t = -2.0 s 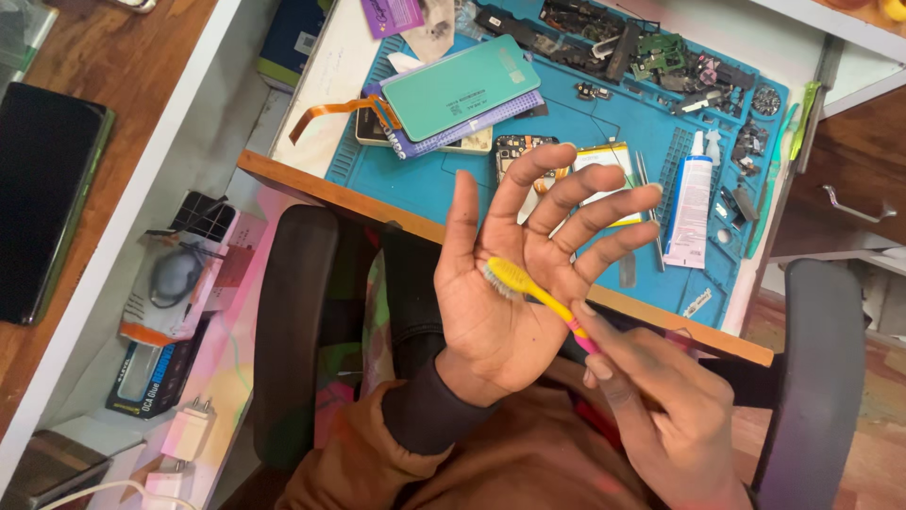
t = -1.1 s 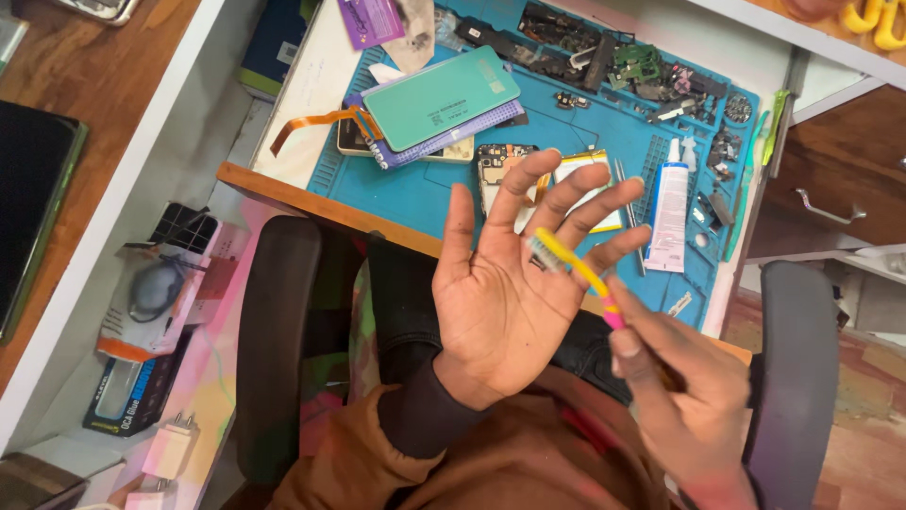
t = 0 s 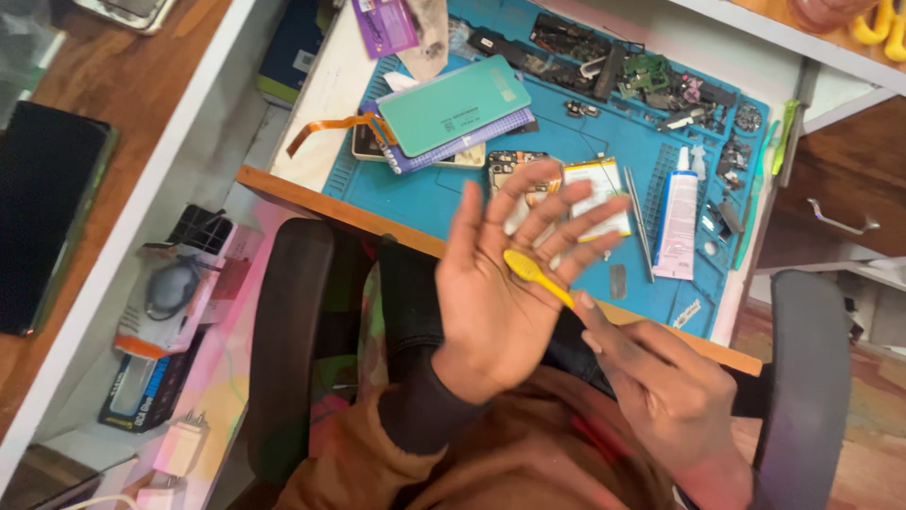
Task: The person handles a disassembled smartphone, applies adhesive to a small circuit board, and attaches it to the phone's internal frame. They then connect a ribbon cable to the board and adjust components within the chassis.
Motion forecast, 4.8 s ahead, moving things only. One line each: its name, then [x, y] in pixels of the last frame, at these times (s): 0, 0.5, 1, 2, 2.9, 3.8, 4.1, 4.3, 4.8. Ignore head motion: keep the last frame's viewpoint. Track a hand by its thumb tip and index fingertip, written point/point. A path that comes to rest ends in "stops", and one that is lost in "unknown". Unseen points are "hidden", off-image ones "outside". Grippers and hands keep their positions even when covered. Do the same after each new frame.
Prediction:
yellow and pink toothbrush: [580, 309] [608, 308] [798, 172] [654, 234] stops
small circuit board: [582, 109] [582, 109] [582, 109] [582, 109] [582, 109] [582, 109] [573, 124] [574, 121] [562, 120]
left hand: [465, 185]/[552, 167] [503, 187]/[571, 187] [499, 112]/[548, 103] [427, 110]/[495, 77] [425, 112]/[501, 71] [425, 110]/[495, 81] [432, 110]/[497, 93] [435, 110]/[499, 97] [520, 151]/[521, 112]
right hand: [600, 342]/[585, 299] [611, 334]/[614, 285] [768, 219]/[765, 186] [573, 130]/[587, 112] [577, 136]/[569, 107] [585, 123]/[591, 113] [584, 145]/[588, 132] stops

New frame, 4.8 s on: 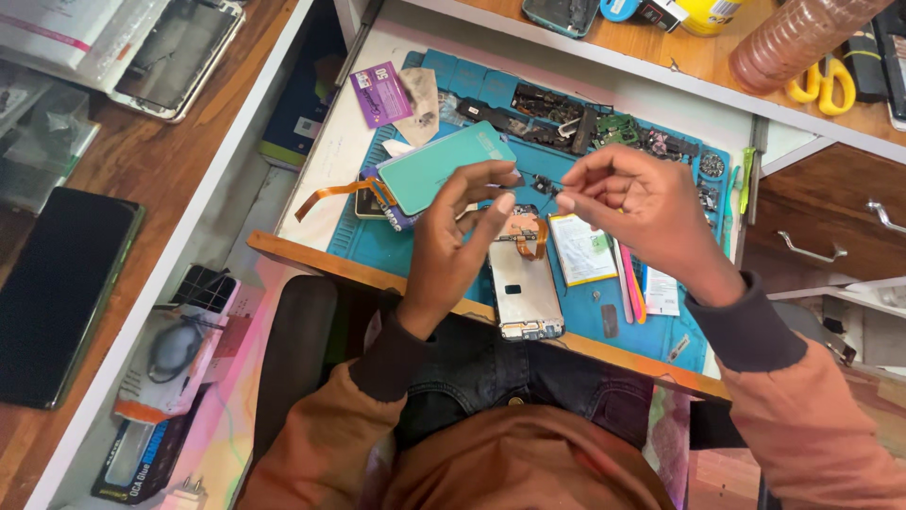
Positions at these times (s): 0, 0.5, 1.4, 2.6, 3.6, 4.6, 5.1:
small circuit board: [546, 186] [528, 209] [527, 203] [535, 212] [529, 205] [556, 243] [552, 229]
left hand: [509, 205]/[508, 170] [527, 221]/[528, 194] [516, 211]/[523, 193] [518, 216]/[521, 191] [505, 208]/[508, 188] [521, 238]/[531, 233] [528, 260]/[535, 234]
right hand: [566, 202]/[569, 183] [551, 221]/[543, 194] [547, 211]/[546, 193] [548, 212]/[549, 197] [556, 194]/[548, 179] [547, 204]/[553, 190] [583, 206]/[574, 186]

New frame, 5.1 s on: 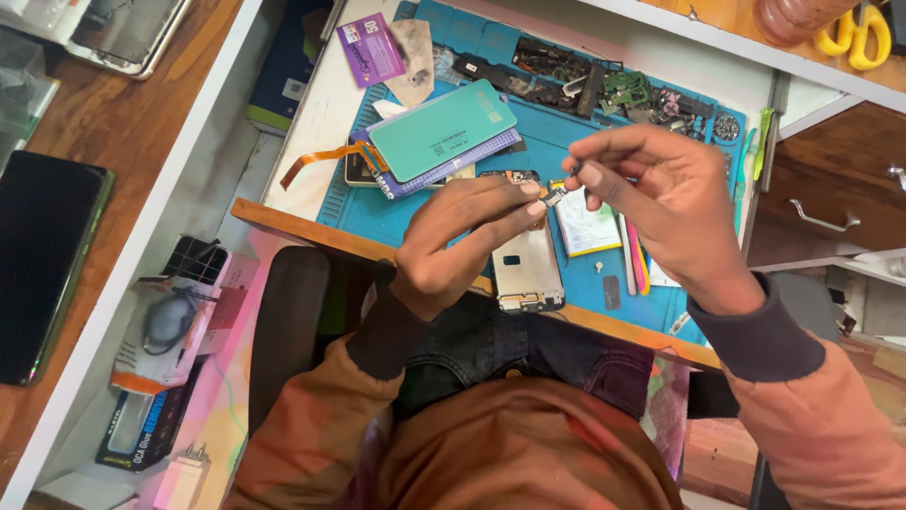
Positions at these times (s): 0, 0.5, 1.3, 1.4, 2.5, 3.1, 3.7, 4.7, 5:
small circuit board: [553, 195] [550, 193] [532, 180] [535, 181] [541, 207] [547, 192] [549, 195] [546, 188] [544, 189]
tiny black component: hidden hidden hidden hidden [567, 209] [584, 178] hidden hidden hidden
left hand: [527, 230]/[535, 202] [506, 218]/[526, 192] [523, 196]/[520, 160] [521, 195]/[520, 163] [521, 206]/[522, 182] [528, 208]/[527, 167] [534, 212]/[534, 175] [539, 205]/[532, 137] [537, 199]/[521, 124]
right hand: [587, 172]/[579, 150] [595, 187]/[597, 167] [598, 185]/[596, 169] [600, 186]/[599, 170] [580, 209]/[593, 201] [597, 185]/[594, 164] [585, 193]/[592, 179] [580, 192]/[574, 175] [571, 194]/[572, 179]

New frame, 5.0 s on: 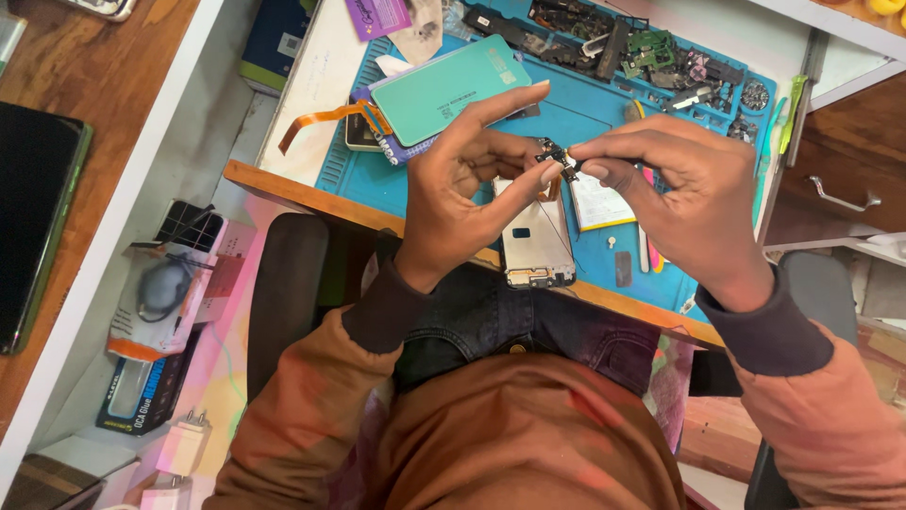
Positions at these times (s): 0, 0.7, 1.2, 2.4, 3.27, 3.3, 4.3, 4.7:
small circuit board: [559, 157] [561, 164] [561, 166] [565, 173] [560, 157] [561, 157] [567, 262] [574, 241]
left hand: [551, 168]/[538, 84] [555, 178]/[545, 102] [556, 180]/[548, 106] [551, 175]/[555, 121] [547, 165]/[540, 110] [547, 166]/[540, 110] [531, 193]/[537, 102] [546, 232]/[540, 188]
right hand: [587, 164]/[589, 147] [591, 163]/[582, 115] [583, 170]/[589, 99] [576, 186]/[591, 117] [583, 188]/[582, 128] [585, 188]/[583, 128] [594, 246]/[569, 227] [606, 237]/[585, 223]

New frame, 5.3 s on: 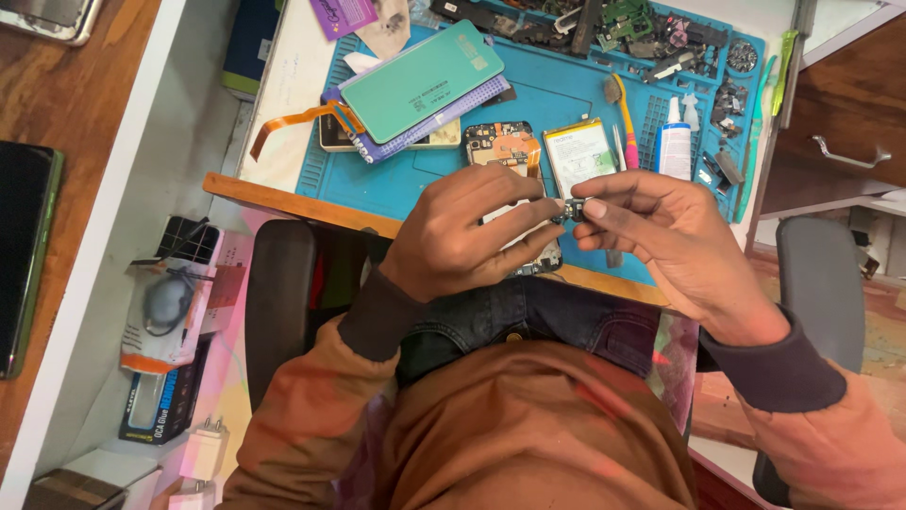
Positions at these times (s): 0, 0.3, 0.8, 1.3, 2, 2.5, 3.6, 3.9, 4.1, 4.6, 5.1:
small circuit board: [571, 210] [574, 209] [572, 210] [572, 202] [562, 208] [561, 208] [561, 208] [555, 218] [554, 218] [547, 230] [531, 263]
left hand: [555, 227]/[550, 207] [549, 227]/[560, 207] [551, 231]/[554, 208] [557, 229]/[556, 158] [548, 212]/[541, 143] [553, 217]/[548, 129] [548, 234]/[551, 122] [541, 231]/[554, 173] [539, 223]/[552, 175] [513, 224]/[511, 179] [501, 263]/[513, 226]
right hand: [601, 207]/[581, 192] [601, 208]/[582, 191] [600, 211]/[581, 193] [607, 204]/[592, 182] [586, 222]/[580, 196] [592, 215]/[589, 200] [595, 210]/[579, 194] [591, 216]/[573, 202] [591, 215]/[573, 204] [577, 231]/[560, 211] [562, 260]/[551, 246]

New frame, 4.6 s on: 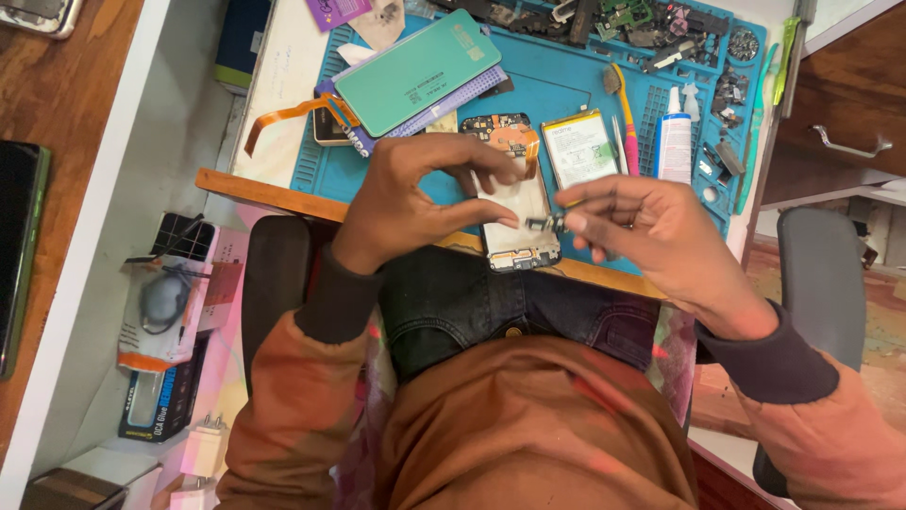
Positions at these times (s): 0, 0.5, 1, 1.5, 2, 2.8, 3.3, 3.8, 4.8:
small circuit board: [546, 224] [530, 257] [535, 258] stops
left hand: [512, 218]/[509, 172] [500, 257]/[511, 220] [513, 293]/[504, 257] [513, 296]/[510, 264] [513, 293]/[510, 264] [513, 292]/[509, 255] [514, 290]/[508, 259] [513, 289]/[509, 255] [511, 290]/[509, 266]
right hand: [576, 225]/[559, 204] [562, 254]/[550, 240] [563, 249]/[551, 236] [570, 253]/[550, 238] [564, 273]/[551, 245] [555, 266]/[549, 241] [556, 266]/[550, 241] [558, 265]/[549, 242] [557, 246]/[559, 195]

